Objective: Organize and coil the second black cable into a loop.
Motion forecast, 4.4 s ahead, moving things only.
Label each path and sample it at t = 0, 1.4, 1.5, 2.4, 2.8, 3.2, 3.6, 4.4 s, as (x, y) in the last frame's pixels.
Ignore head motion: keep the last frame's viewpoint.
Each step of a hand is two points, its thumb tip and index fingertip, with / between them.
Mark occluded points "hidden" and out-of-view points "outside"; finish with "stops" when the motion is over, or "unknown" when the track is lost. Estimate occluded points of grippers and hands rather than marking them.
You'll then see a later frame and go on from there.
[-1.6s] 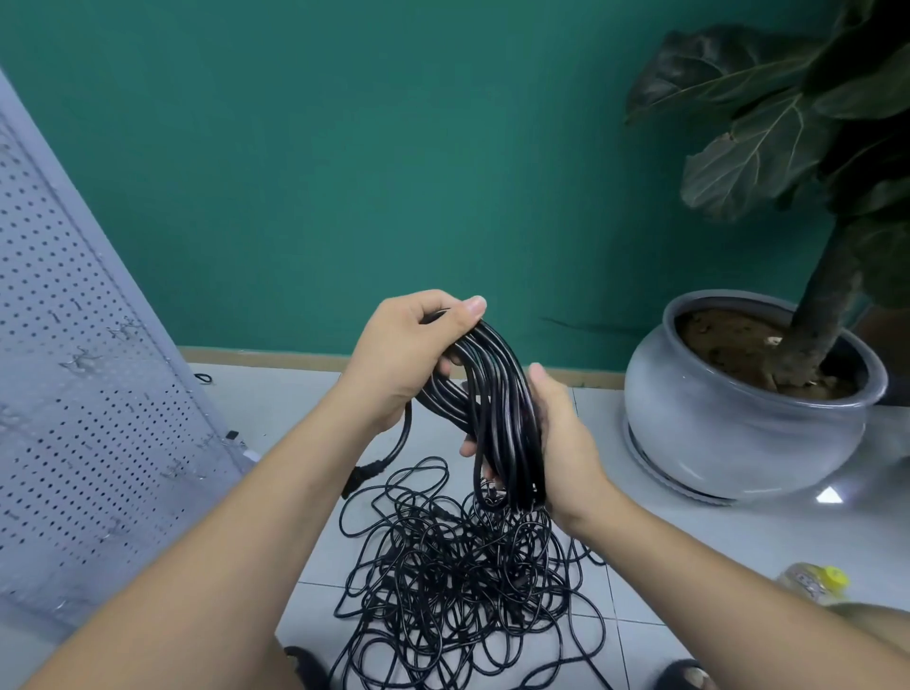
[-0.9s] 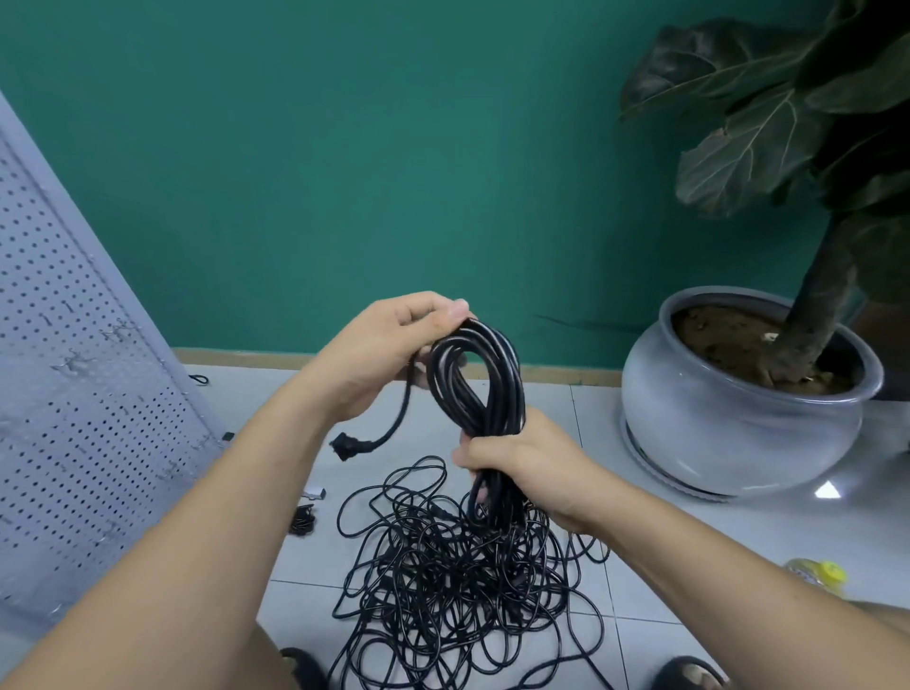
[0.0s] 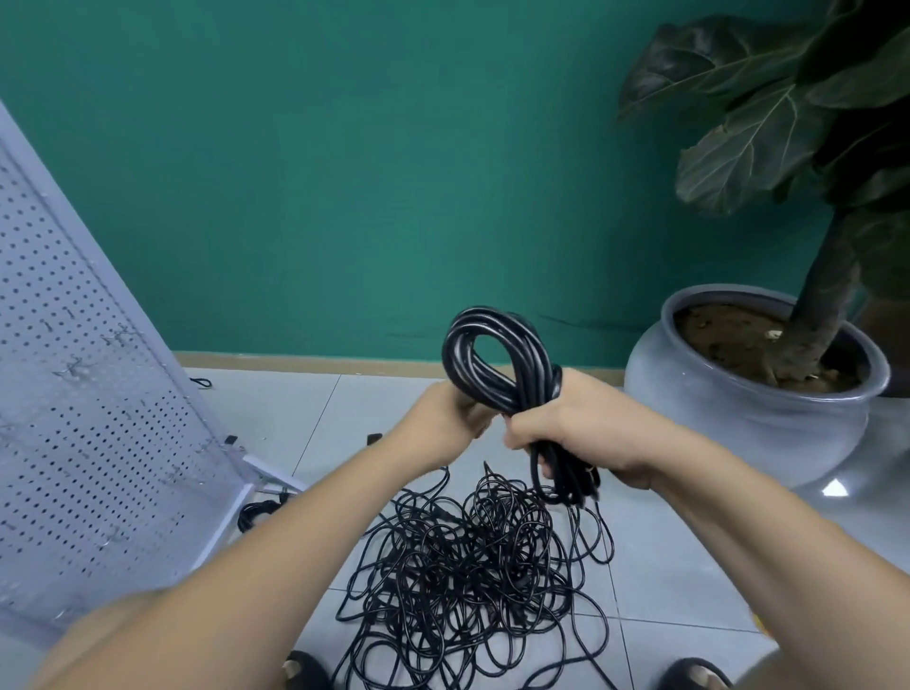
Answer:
coiled black power cable: (530, 396) (451, 489) (450, 488) (533, 411) (533, 405) (542, 400) (548, 387) (510, 407)
left hand: (490, 406)/(483, 431) (489, 422)/(474, 432) (485, 418)/(469, 432) (506, 436)/(509, 468) (517, 430)/(526, 408) (520, 401)/(519, 415) (510, 380)/(501, 415) (487, 379)/(490, 374)
right hand: (509, 440)/(527, 428) (475, 523)/(507, 518) (477, 522)/(511, 514) (529, 433)/(547, 428) (511, 431)/(521, 408) (518, 417)/(525, 400) (529, 405)/(537, 381) (476, 430)/(504, 404)

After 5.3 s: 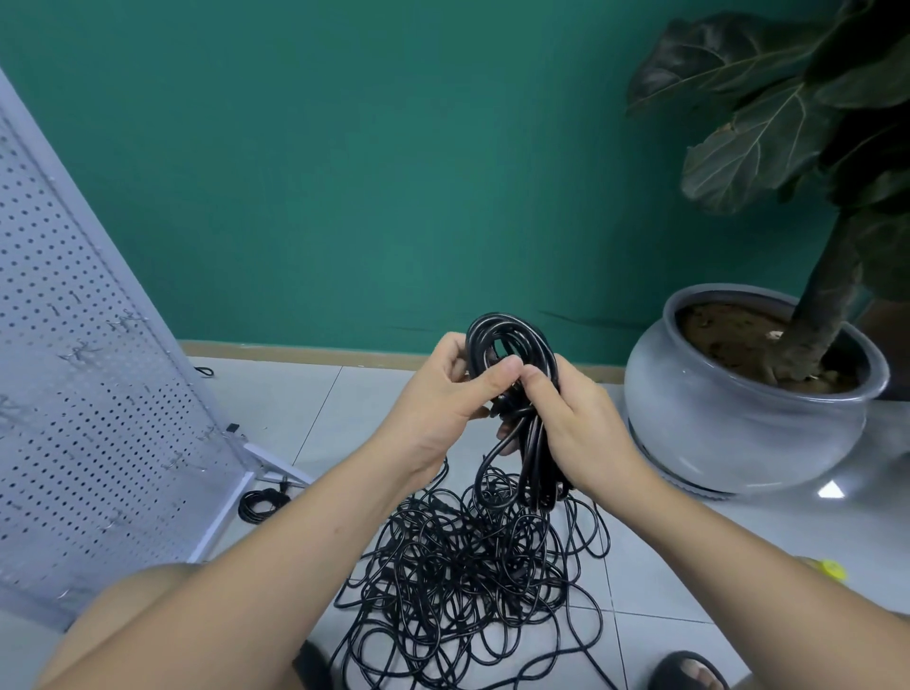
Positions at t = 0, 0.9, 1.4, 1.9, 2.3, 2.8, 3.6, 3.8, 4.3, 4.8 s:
coiled black power cable: (523, 410) (523, 404) (509, 405) (498, 403) (476, 418) (489, 421) (496, 418) (490, 435) (481, 434) (475, 419)
left hand: (521, 359)/(501, 357) (521, 376)/(510, 351) (511, 371)/(502, 358) (484, 356)/(478, 355) (452, 360)/(453, 358) (484, 424)/(489, 327) (500, 382)/(493, 359) (493, 393)/(481, 398) (468, 385)/(461, 382) (460, 362)/(451, 366)
right hand: (528, 364)/(515, 380) (517, 365)/(520, 373) (511, 364)/(516, 380) (508, 357)/(518, 382) (488, 417)/(481, 408) (518, 415)/(497, 417) (527, 371)/(520, 378) (544, 362)/(537, 372) (569, 336)/(560, 338) (608, 313)/(599, 311)

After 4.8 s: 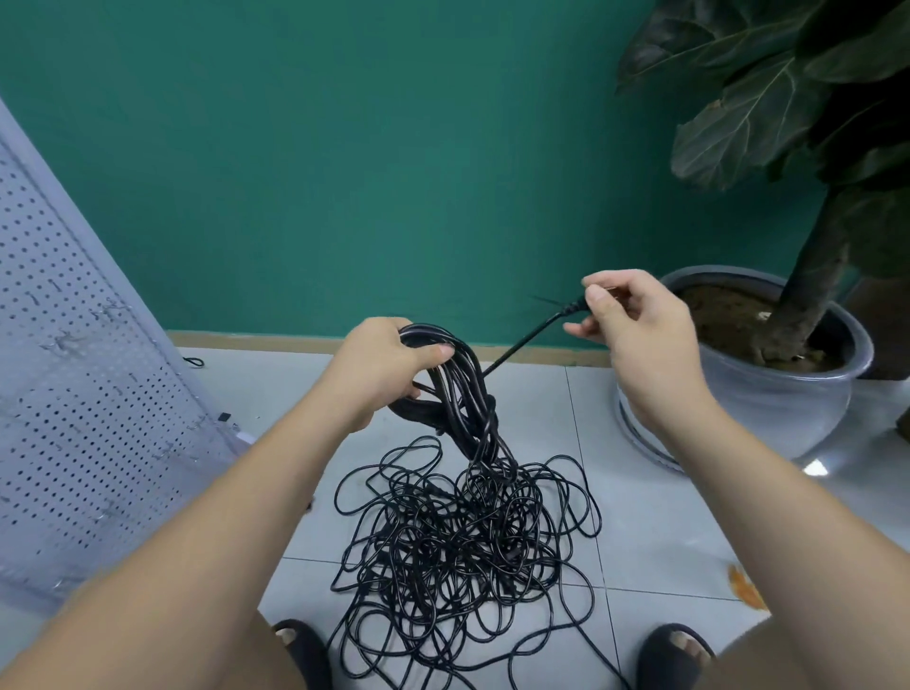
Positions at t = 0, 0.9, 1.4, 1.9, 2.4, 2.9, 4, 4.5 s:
coiled black power cable: (465, 401) (469, 361) (453, 402) (463, 389) (463, 383) (481, 389) (475, 384) (437, 344)
left hand: (449, 345)/(441, 349) (427, 302)/(420, 292) (466, 338)/(475, 317) (456, 330)/(467, 307) (448, 326)/(466, 304) (465, 331)/(481, 304) (454, 318)/(455, 280) (391, 279)/(391, 246)
right hand: (597, 293)/(587, 290) (446, 438)/(424, 406) (446, 405)/(474, 388) (472, 380)/(500, 383) (476, 365)/(514, 373) (471, 363)/(498, 377) (471, 372)/(475, 362) (560, 392)/(514, 397)

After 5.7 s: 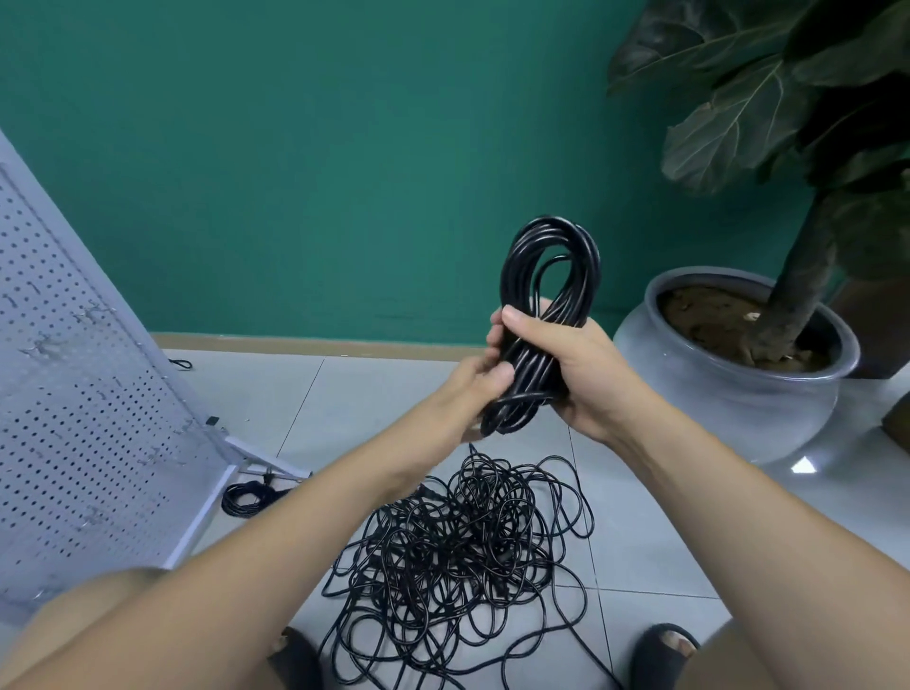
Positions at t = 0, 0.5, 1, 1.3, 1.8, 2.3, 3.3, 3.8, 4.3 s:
coiled black power cable: (540, 324) (560, 325) (561, 322) (538, 343) (574, 323) (554, 332) (550, 344) (530, 364) (539, 350)
left hand: (506, 361)/(516, 367) (491, 430)/(520, 378) (452, 370)/(460, 356) (483, 374)/(486, 391) (430, 340)/(422, 363) (434, 328)/(429, 355) (504, 392)/(536, 378) (487, 382)/(493, 391) (458, 343)/(472, 359)
right hand: (505, 319)/(495, 327) (529, 297)/(521, 306) (531, 305)/(517, 311) (510, 327)/(493, 331) (546, 299)/(535, 309) (519, 310)/(509, 324) (520, 333)/(502, 329) (493, 359)/(483, 355) (517, 336)/(476, 352)

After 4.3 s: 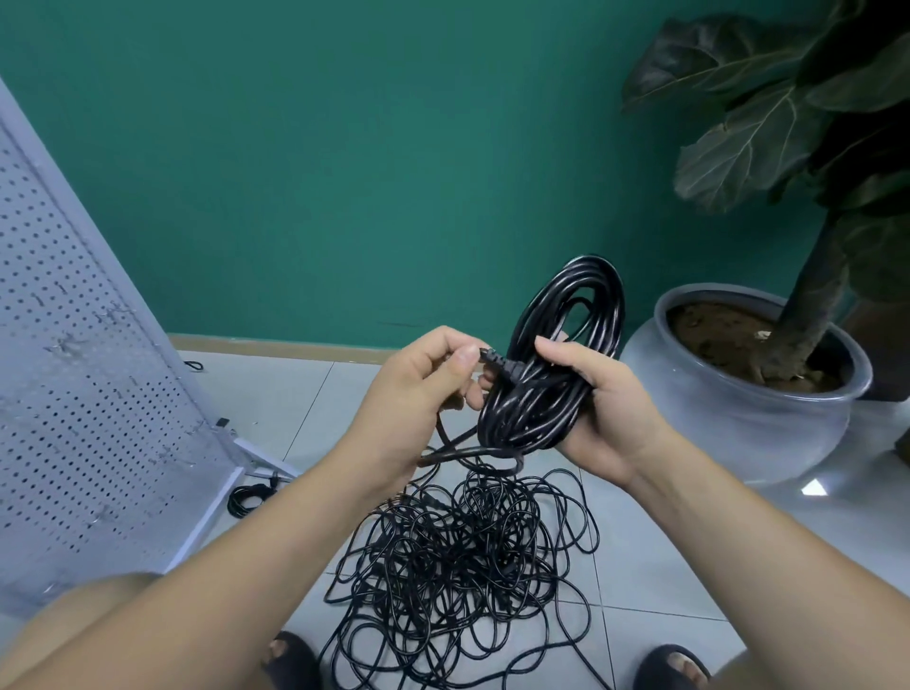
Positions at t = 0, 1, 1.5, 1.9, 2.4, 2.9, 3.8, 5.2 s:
coiled black power cable: (552, 363) (497, 412) (490, 410) (523, 370) (592, 330) (612, 312) (549, 342) (527, 393)
left hand: (473, 353)/(486, 370) (502, 367)/(480, 385) (492, 353)/(461, 351) (518, 344)/(512, 342) (486, 408)/(492, 435) (421, 471)/(433, 460) (577, 449)/(525, 384) (529, 414)/(513, 424)
right hand: (530, 348)/(489, 362) (475, 452)/(466, 433) (444, 454)/(439, 415) (484, 394)/(480, 386) (547, 342)/(555, 343) (573, 325)/(581, 321) (507, 357)/(508, 346) (516, 406)/(515, 394)

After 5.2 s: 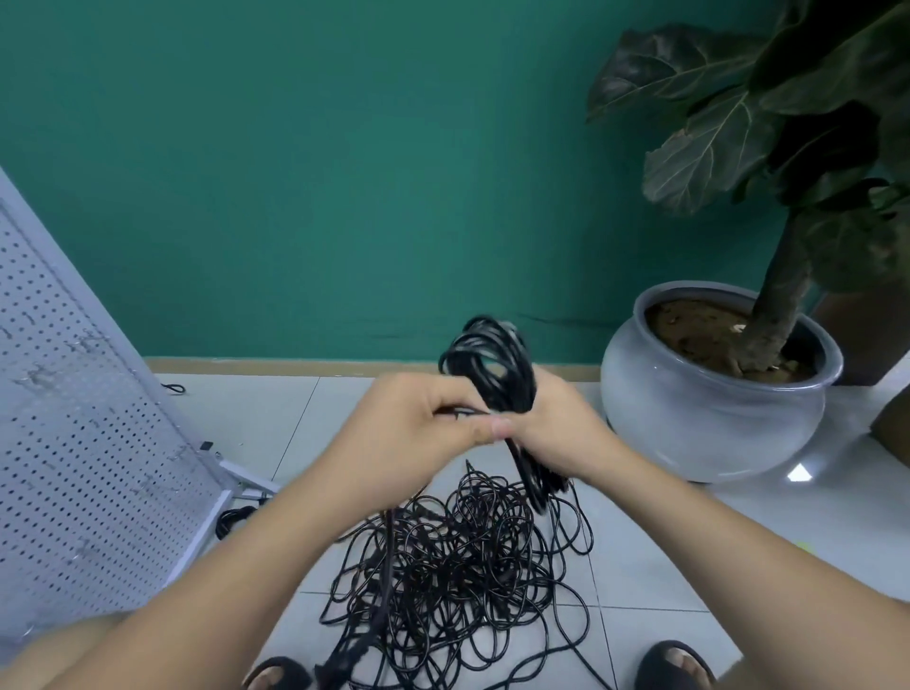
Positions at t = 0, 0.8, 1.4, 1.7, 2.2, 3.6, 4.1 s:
coiled black power cable: (509, 401) (476, 428) (469, 423) (463, 434) (483, 432) (438, 505) (486, 424)
left hand: (511, 423)/(495, 434) (419, 290)/(462, 328) (476, 355)/(462, 352) (470, 338)/(464, 347) (426, 335)/(431, 335) (489, 460)/(453, 450) (472, 401)/(479, 429)
right hand: (500, 414)/(498, 402) (460, 461)/(471, 455) (438, 392)/(438, 429) (427, 484)/(421, 468) (457, 473)/(471, 476) (471, 509)/(480, 506) (491, 457)/(513, 450)

